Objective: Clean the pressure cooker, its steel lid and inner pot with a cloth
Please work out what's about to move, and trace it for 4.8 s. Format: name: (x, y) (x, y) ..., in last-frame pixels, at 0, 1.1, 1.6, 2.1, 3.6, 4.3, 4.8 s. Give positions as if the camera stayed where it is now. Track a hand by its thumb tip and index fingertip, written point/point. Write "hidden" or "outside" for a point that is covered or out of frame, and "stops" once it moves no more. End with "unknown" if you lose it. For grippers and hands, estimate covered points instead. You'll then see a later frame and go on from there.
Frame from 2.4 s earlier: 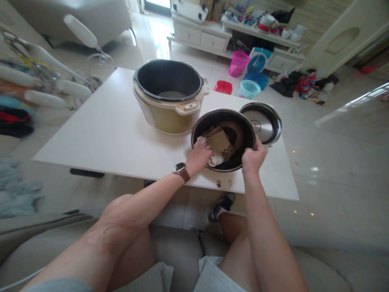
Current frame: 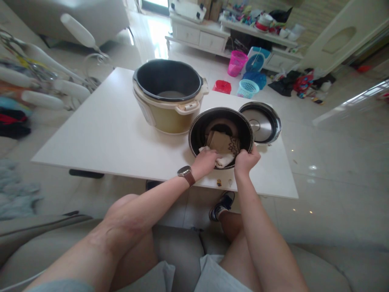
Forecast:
left hand: (212, 160)/(222, 159) (211, 159)/(217, 160) (216, 160)/(227, 155) (207, 155)/(212, 158) (218, 159)/(228, 154) (207, 157)/(214, 159) (207, 156)/(214, 159)
right hand: (243, 151)/(244, 137) (245, 149)/(246, 132) (244, 149)/(245, 133) (243, 150)/(241, 141) (244, 148)/(244, 136) (246, 149)/(246, 142) (246, 146)/(250, 129)

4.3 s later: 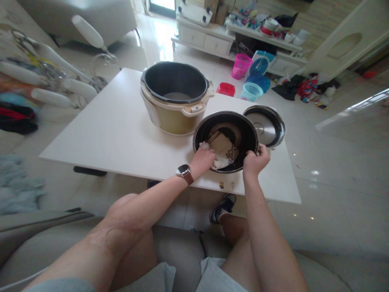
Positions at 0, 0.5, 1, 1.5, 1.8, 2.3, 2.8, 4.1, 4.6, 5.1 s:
beige patterned cloth: (220, 150) (220, 150) (220, 150) (220, 149) (221, 150) (220, 151) (217, 134) (224, 150) (221, 151) (221, 152)
left hand: (210, 158)/(216, 161) (209, 158)/(216, 161) (210, 158)/(215, 161) (214, 161)/(217, 163) (215, 162)/(218, 164) (215, 162)/(218, 164) (206, 141)/(214, 124) (219, 163)/(233, 158) (214, 160)/(219, 164) (212, 162)/(218, 163)
right hand: (249, 152)/(250, 145) (249, 149)/(254, 132) (251, 151)/(252, 133) (248, 151)/(249, 133) (248, 151)/(248, 134) (247, 151)/(247, 134) (242, 152)/(243, 135) (242, 152)/(241, 139) (249, 150)/(248, 147) (251, 150)/(249, 137)

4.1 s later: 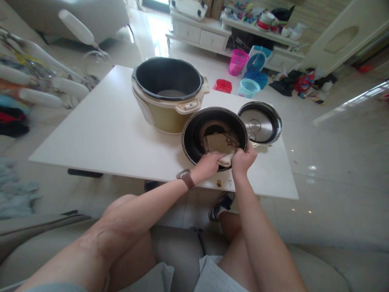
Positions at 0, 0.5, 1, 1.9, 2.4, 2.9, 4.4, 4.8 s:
dark inner pot: (215, 139) (221, 138) (223, 142) (226, 137) (226, 139) (228, 139) (227, 140) (221, 141)
beige patterned cloth: (221, 148) (218, 149) (218, 150) (221, 147) (220, 148) (221, 148) (221, 149) (219, 137)
left hand: (216, 161)/(230, 156) (211, 159)/(216, 162) (209, 160)/(215, 162) (210, 155)/(217, 158) (211, 157)/(217, 159) (212, 157)/(219, 158) (211, 158)/(217, 160) (209, 141)/(217, 133)
right hand: (238, 150)/(238, 136) (246, 148)/(245, 145) (247, 148)/(246, 134) (247, 150)/(250, 136) (252, 146)/(256, 141) (250, 149)/(257, 130) (251, 150)/(251, 135) (245, 150)/(246, 135)

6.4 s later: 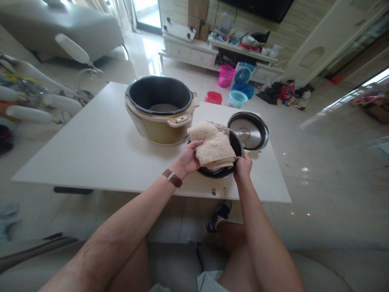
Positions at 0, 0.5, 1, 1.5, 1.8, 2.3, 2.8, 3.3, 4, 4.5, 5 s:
dark inner pot: (215, 152) (210, 156) (204, 158) (204, 158) (204, 158) (207, 157) (213, 157) (219, 156) (208, 155) (216, 153) (207, 154)
beige patterned cloth: (213, 145) (213, 144) (211, 138) (220, 149) (239, 145) (215, 147) (205, 162) (209, 161) (202, 164) (206, 160) (203, 162)
left hand: (204, 142)/(212, 140) (204, 141)/(214, 139) (202, 135)/(211, 132) (212, 152)/(218, 144) (191, 138)/(191, 139) (185, 147)/(181, 149) (189, 148)/(185, 153) (196, 151)/(191, 159) (189, 141)/(194, 135) (195, 146)/(200, 141) (186, 143)/(191, 137)
right hand: (237, 157)/(235, 150) (230, 155)/(228, 151) (242, 162)/(232, 167) (246, 150)/(228, 143) (250, 148)/(244, 142) (210, 154)/(211, 147) (209, 174)/(200, 163) (208, 172)/(201, 167) (203, 172)/(199, 173) (200, 170)/(195, 164) (205, 168)/(203, 169)

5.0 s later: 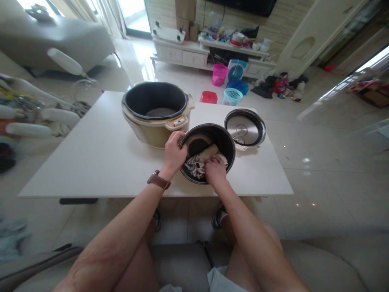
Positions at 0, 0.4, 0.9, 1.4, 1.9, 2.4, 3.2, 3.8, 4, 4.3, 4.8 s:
dark inner pot: (207, 153) (209, 155) (209, 155) (206, 155) (212, 155) (209, 153) (206, 155) (208, 155) (211, 155) (215, 154) (205, 154)
left hand: (184, 145)/(189, 138) (187, 146)/(190, 143) (185, 146)/(188, 138) (184, 145)/(186, 141) (189, 149)/(189, 150) (187, 145)/(189, 137) (184, 143)/(188, 134) (187, 144)/(191, 136) (189, 146)/(192, 138) (192, 149)/(197, 141) (187, 144)/(190, 134)
right hand: (205, 167)/(204, 169) (201, 172)/(196, 169) (201, 170)/(197, 171) (203, 168)/(202, 171) (200, 170)/(193, 165) (200, 170)/(196, 171) (202, 168)/(200, 171) (203, 169)/(200, 170) (202, 170)/(197, 168) (202, 170)/(195, 166) (200, 169)/(198, 171)

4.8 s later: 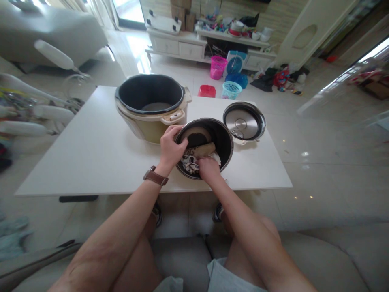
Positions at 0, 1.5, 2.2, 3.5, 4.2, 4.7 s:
dark inner pot: (204, 148) (204, 148) (205, 150) (205, 149) (215, 150) (204, 149)
left hand: (184, 139)/(188, 128) (184, 139)/(186, 130) (184, 138)/(189, 129) (185, 137)/(189, 129) (190, 144)/(194, 136) (184, 138)/(187, 129)

